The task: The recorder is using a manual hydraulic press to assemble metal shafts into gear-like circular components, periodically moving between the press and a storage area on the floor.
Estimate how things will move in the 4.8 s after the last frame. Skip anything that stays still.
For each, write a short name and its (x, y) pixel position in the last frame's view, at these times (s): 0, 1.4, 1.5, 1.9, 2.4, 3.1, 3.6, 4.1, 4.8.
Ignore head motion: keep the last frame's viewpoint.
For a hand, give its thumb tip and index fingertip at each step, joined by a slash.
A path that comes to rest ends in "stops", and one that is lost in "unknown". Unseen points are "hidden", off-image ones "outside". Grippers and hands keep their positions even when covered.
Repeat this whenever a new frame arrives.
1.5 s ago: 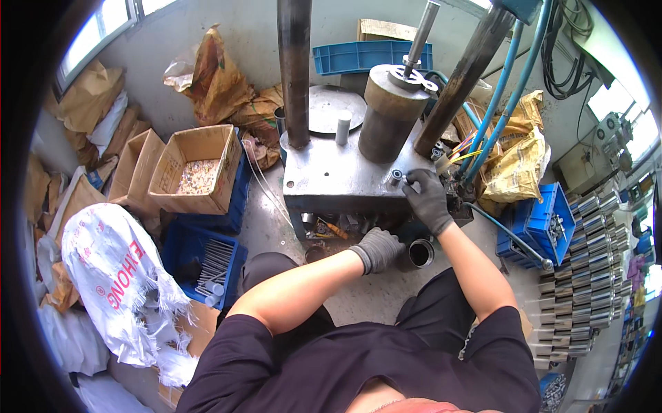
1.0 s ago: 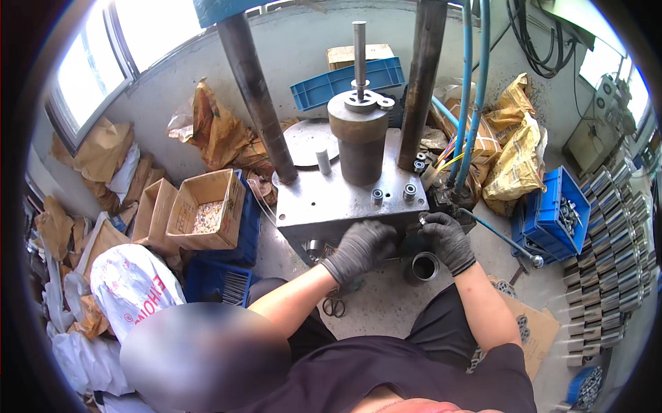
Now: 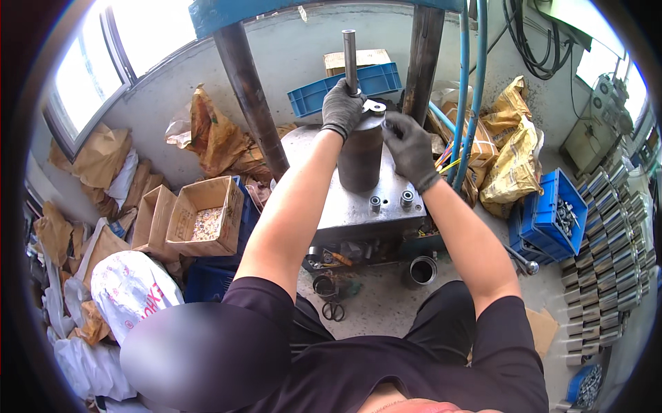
steel pressing sleeve tube: (350, 60) (294, 71) (308, 59) (326, 35) (323, 36) (359, 24) (370, 26) (370, 23) (371, 29)
steel shaft with fitted gear wheel: (364, 105) (352, 90) (361, 88) (366, 81) (364, 83) (369, 82) (372, 78) stops
small ball bearing: (385, 124) (378, 105) (377, 111) stops
blue press lever with ball knob: (514, 254) (514, 254) (509, 250) (487, 232) (504, 207) (504, 198) (492, 231) (486, 249) (488, 250)
left hand: (365, 97)/(356, 84) (352, 78)/(335, 80) (361, 78)/(345, 74) (370, 72)/(357, 67) (365, 71)/(353, 69) (380, 69)/(360, 57) (385, 67)/(370, 56) stops
right hand: (388, 132)/(388, 120) (373, 112)/(378, 102) (385, 118)/(386, 110) (499, 243)/(498, 233) (520, 165)/(523, 159) (520, 145)/(520, 141) (506, 235)/(510, 208) (493, 292)/(493, 287) (496, 290)/(494, 281)

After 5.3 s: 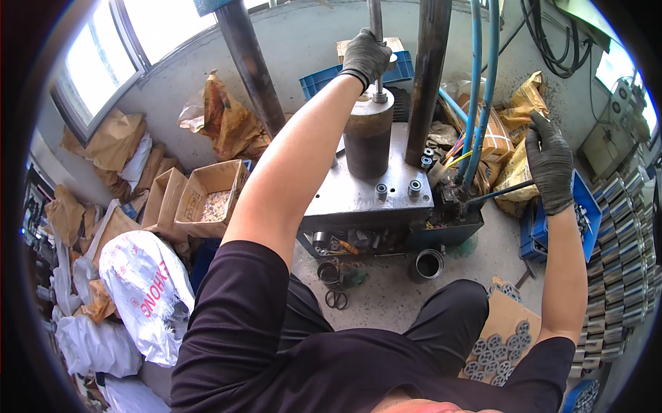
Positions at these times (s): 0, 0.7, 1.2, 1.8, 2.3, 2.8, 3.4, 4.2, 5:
steel pressing sleeve tube: (374, 18) (374, 16) (375, 19) (377, 21) (375, 22) (375, 23) (319, 131) (351, 184) (345, 189)
steel shaft with fitted gear wheel: (381, 66) (380, 64) (382, 62) (383, 64) (382, 65) (382, 65) (391, 131) (383, 219) (399, 276)
small ball bearing: (380, 98) (378, 98) (378, 98) (380, 98) (378, 98) (377, 98) (389, 162) (400, 247) hidden
blue press lever with ball knob: (507, 190) (491, 244) (494, 242) (494, 243) (493, 243) (508, 200) (508, 188) (501, 232) (501, 232)
left hand: (389, 53)/(376, 45) (387, 52)/(375, 43) (390, 54)/(374, 43) (388, 54)/(376, 45) (391, 56)/(376, 46) (390, 54)/(375, 46) (394, 125)/(382, 107) (375, 204)/(384, 208) (388, 255)/(391, 250)
right hand: (532, 133)/(534, 119) (494, 292)/(493, 286) (499, 281)/(497, 272) (499, 287)/(497, 279) (502, 281)/(500, 270) (532, 156)/(532, 149) (527, 131)/(527, 126) (425, 279)/(421, 268) (417, 269)/(408, 265)

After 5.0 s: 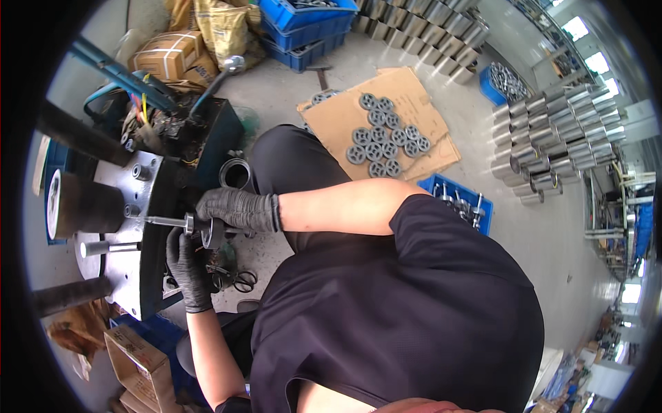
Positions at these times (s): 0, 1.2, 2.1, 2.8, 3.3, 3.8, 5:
steel shaft with fitted gear wheel: (208, 230) (451, 181) hidden hidden hidden hidden hidden
thin steel shaft: hidden hidden hidden hidden hidden (286, 340) (142, 235)
small ball bearing: hidden hidden hidden hidden hidden (156, 147) (149, 162)
left hand: (183, 236)/(184, 227) (219, 239)/(218, 230) (149, 265)/(143, 256) (289, 358)/(290, 358) (295, 334)/(294, 341) (292, 338)/(290, 341) (141, 236)/(149, 229)
right hand: (200, 212)/(197, 217) (450, 181)/(448, 179) (346, 111)/(344, 109) (226, 180)/(219, 185) (233, 147)/(228, 148) (232, 154)/(229, 152) (153, 170)/(139, 159)

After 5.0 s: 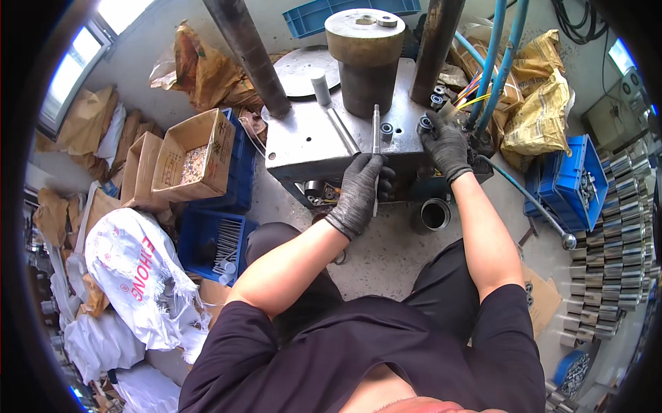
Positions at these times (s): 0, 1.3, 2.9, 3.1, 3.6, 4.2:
thin steel shaft: (376, 155) (408, 156) (474, 340) (476, 343) (469, 338) (484, 330)
small ball bearing: (425, 123) (402, 166) hidden hidden hidden hidden
left hand: (379, 156)/(385, 160) (398, 174)/(401, 171) (388, 241)/(392, 228) (383, 241)/(387, 230) (367, 238)/(370, 228) (362, 237)/(367, 225)
right hand: (426, 135)/(431, 115) (408, 153)/(399, 151) (485, 352)/(480, 348) (482, 337)/(479, 335) (469, 321)/(472, 328) (468, 318)/(467, 319)

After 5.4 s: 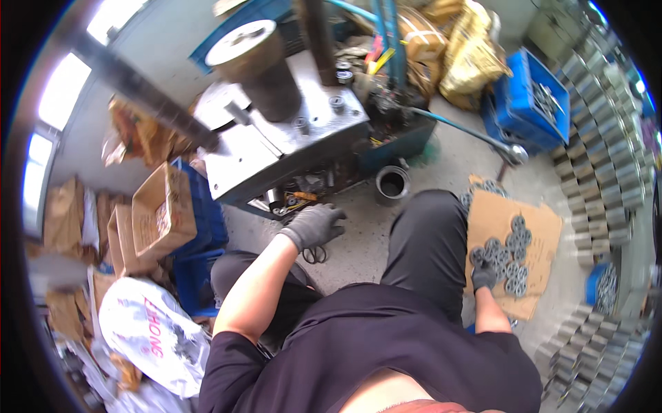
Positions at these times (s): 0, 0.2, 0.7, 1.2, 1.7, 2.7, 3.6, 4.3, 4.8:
steel pressing sleeve tube: (267, 140) (267, 140) (267, 140) (267, 140) (251, 145) (226, 120) outside outside outside
blue press lever with ball knob: (462, 128) (462, 128) (462, 128) (441, 125) (444, 123) (439, 123) (437, 124) (438, 149) (439, 145)
thin steel shaft: (482, 265) (477, 224) (366, 149) (315, 180) (302, 173) (270, 165) (218, 17) (225, 19) (229, 18)
small ball bearing: hidden hidden (361, 131) (311, 176) (293, 165) (261, 157) (210, 8) (224, 11) (226, 10)
grey gear wheel with holes: hidden hidden (376, 174) (353, 214) (338, 194) (298, 188) (245, 37) stops
left hand: (339, 231)/(338, 219) (345, 230)/(345, 214) (365, 186)/(358, 163) (343, 194)/(347, 193) (325, 176)/(330, 180) (289, 167)/(292, 170) (236, 18)/(231, 22) (240, 16)/(231, 14) (241, 16)/(230, 15)
right hand: (473, 261)/(479, 258) (471, 232)/(473, 228) (369, 167)/(372, 160) (455, 110)/(452, 103) (468, 131)/(462, 107) (464, 136)/(464, 132) (452, 137)/(449, 125) (460, 206)/(459, 199) (462, 196)/(458, 187)

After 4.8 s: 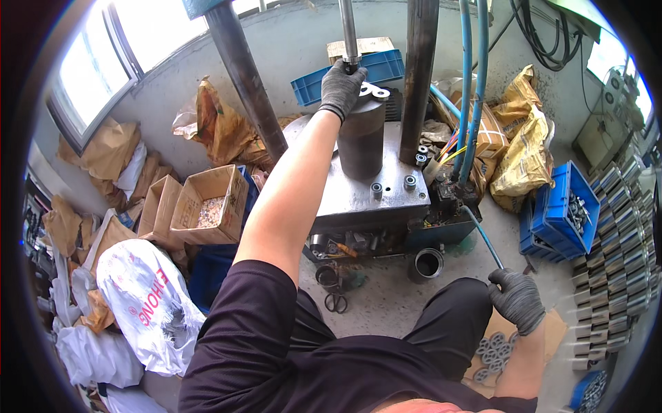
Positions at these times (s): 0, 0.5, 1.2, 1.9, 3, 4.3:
steel pressing sleeve tube: (348, 27) (349, 27) (352, 30) (352, 34) (353, 39) (351, 46)
thin steel shaft: (352, 68) (352, 66) (354, 68) (354, 70) (355, 80) (355, 82)
left hand: (363, 72)/(353, 66) (366, 71)/(348, 49) (360, 74)/(349, 49) (361, 73)/(350, 50) (348, 58)/(355, 58) (348, 69)/(357, 66)
right hand: (494, 287)/(493, 279) (495, 286)/(495, 277) (497, 283)/(497, 277) (506, 268)/(507, 260) (496, 293)/(495, 287) (501, 283)/(499, 274)

